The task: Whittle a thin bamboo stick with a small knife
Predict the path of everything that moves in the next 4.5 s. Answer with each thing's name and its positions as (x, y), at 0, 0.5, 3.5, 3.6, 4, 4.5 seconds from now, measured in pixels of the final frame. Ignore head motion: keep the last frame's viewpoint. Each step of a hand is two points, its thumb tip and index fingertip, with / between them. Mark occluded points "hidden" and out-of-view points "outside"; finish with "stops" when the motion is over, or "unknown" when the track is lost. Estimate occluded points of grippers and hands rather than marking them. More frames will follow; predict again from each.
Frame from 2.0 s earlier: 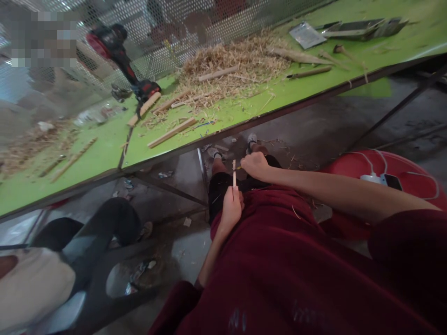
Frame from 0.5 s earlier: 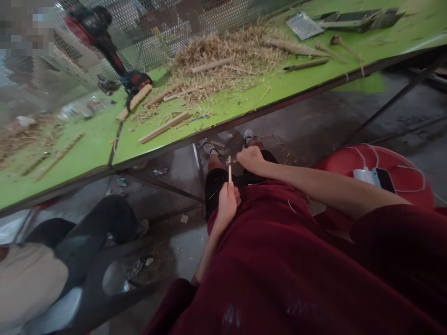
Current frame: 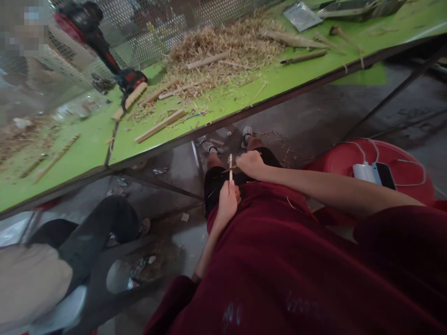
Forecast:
thin bamboo stick: (231, 174) (226, 171) (234, 170) (232, 168) (235, 166) (228, 167)
small knife with yellow band: hidden hidden hidden (253, 152) (246, 162) hidden
left hand: (234, 177)/(232, 189) (234, 176)/(230, 191) (237, 186)/(235, 196) (239, 184)/(236, 194) (239, 173)/(237, 190) (237, 171)/(234, 188)

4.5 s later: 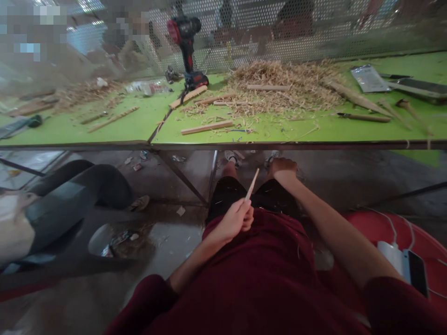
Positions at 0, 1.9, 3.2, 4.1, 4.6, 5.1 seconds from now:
thin bamboo stick: (251, 189) (259, 199) (250, 191) (247, 187) (252, 189) (261, 198)
left hand: (258, 197)/(248, 211) (262, 205)/(250, 217) (246, 196)/(239, 208) (249, 196)/(237, 207) (253, 196)/(242, 208) (260, 203)/(249, 217)
right hand: (274, 166)/(274, 168) (290, 160)/(297, 164) (270, 162)/(270, 164) (271, 168)/(270, 171) (261, 189)/(260, 192) (278, 169)/(278, 172)

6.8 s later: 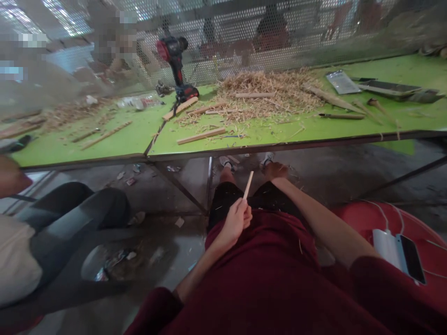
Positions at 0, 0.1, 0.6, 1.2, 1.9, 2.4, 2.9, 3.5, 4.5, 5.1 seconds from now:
thin bamboo stick: (247, 191) (243, 191) (239, 192) (249, 191) (257, 173) (253, 171) (256, 172) (253, 173) (267, 183) (231, 177)
small knife with yellow band: hidden hidden (243, 191) (273, 178) (279, 170) (266, 174) (261, 176) (265, 169) hidden (259, 185)
left hand: (252, 195)/(243, 208) (249, 191)/(242, 206) (246, 192)/(238, 208) (252, 197)/(243, 211) (262, 195)/(256, 193) (257, 188)/(259, 193) (259, 188)/(259, 195) (253, 188)/(253, 196) (264, 197)/(263, 207) (249, 186)/(249, 181)
right hand: (267, 169)/(268, 172) (266, 176)/(266, 179) (249, 181)/(248, 184) (259, 184)/(267, 193) (252, 177)/(253, 181) (266, 177)/(250, 170) (267, 178)/(255, 169) (271, 168)/(265, 164) unknown

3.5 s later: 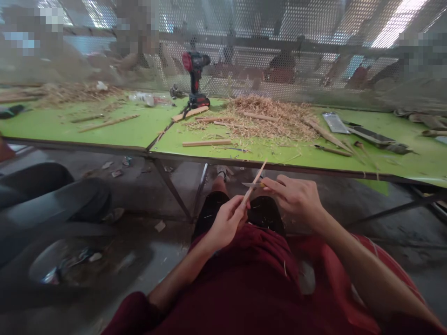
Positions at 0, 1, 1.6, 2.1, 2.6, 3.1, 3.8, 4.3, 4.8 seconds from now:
thin bamboo stick: (252, 187) (263, 199) (229, 188) (262, 196) (253, 189) (244, 191) (247, 186) (254, 186) (241, 196)
small knife with yellow band: (263, 185) hidden (254, 200) (292, 186) (276, 167) (244, 205) (249, 196) (257, 192) (335, 126)
left hand: (251, 201)/(248, 210) (260, 212)/(256, 222) (246, 199)/(245, 194) (218, 194)/(222, 190) (248, 202)/(239, 219) (255, 205)/(241, 214) (258, 196)/(249, 207) (264, 194)/(251, 206) (252, 210)/(235, 223)

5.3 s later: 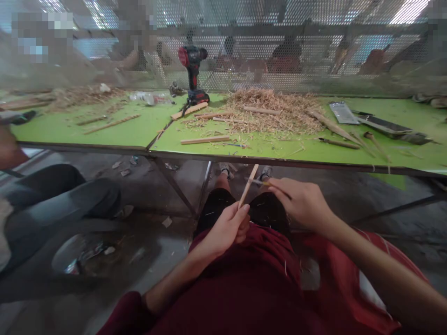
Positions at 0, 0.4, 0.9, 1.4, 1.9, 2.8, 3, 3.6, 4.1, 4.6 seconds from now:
thin bamboo stick: (246, 190) (245, 189) (243, 185) (240, 187) (245, 187) (241, 178) (236, 173) (251, 194) (247, 184) (246, 185)
small knife with yellow band: (269, 185) (251, 203) (252, 189) (318, 136) (250, 197) (248, 187) (246, 182) (297, 102) (253, 192) (252, 196)
left hand: (257, 203)/(241, 213) (267, 210)/(247, 213) (264, 206)/(241, 208) (260, 214)/(234, 213) (267, 218)/(238, 212) (260, 208)/(235, 205) (259, 210)/(230, 202) (269, 241)/(236, 223) (263, 219)/(237, 214) (269, 224)/(239, 212)
right hand: (272, 187)/(265, 181) (260, 204)/(252, 198) (262, 190)/(253, 187) (317, 135)/(312, 132) (256, 200)/(252, 193) (255, 186)/(252, 182) (251, 180)/(247, 177) (295, 106)/(299, 113) (260, 195)/(253, 190) (263, 194)/(256, 192)

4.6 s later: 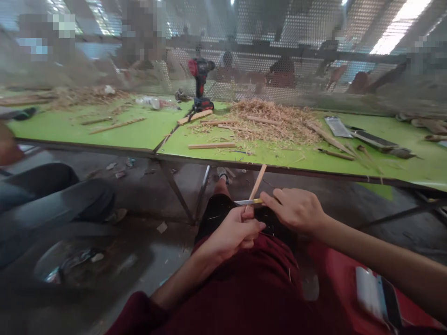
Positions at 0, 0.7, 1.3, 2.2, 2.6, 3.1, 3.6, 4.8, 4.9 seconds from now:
thin bamboo stick: (254, 190) (254, 194) (249, 188) (249, 183) (255, 198) (261, 198) (260, 193) (251, 192) (251, 192)
small knife with yellow band: (258, 201) (283, 184) (260, 203) (257, 191) (321, 136) (277, 171) (276, 163) (256, 206) (256, 205)
left hand: (279, 227)/(246, 216) (279, 233)/(247, 222) (264, 220)/(250, 219) (262, 207)/(262, 202) (266, 225)/(249, 227) (276, 221)/(257, 224) (257, 202)/(250, 225) (260, 208)/(250, 225) (260, 207)/(249, 225)
right hand: (269, 199)/(261, 197) (291, 178)/(281, 171) (266, 207)/(260, 200) (265, 189)/(257, 189) (320, 138)/(324, 141) (267, 175)/(273, 181) (267, 168)/(271, 175) (261, 208)/(254, 203) (261, 207)/(254, 203)

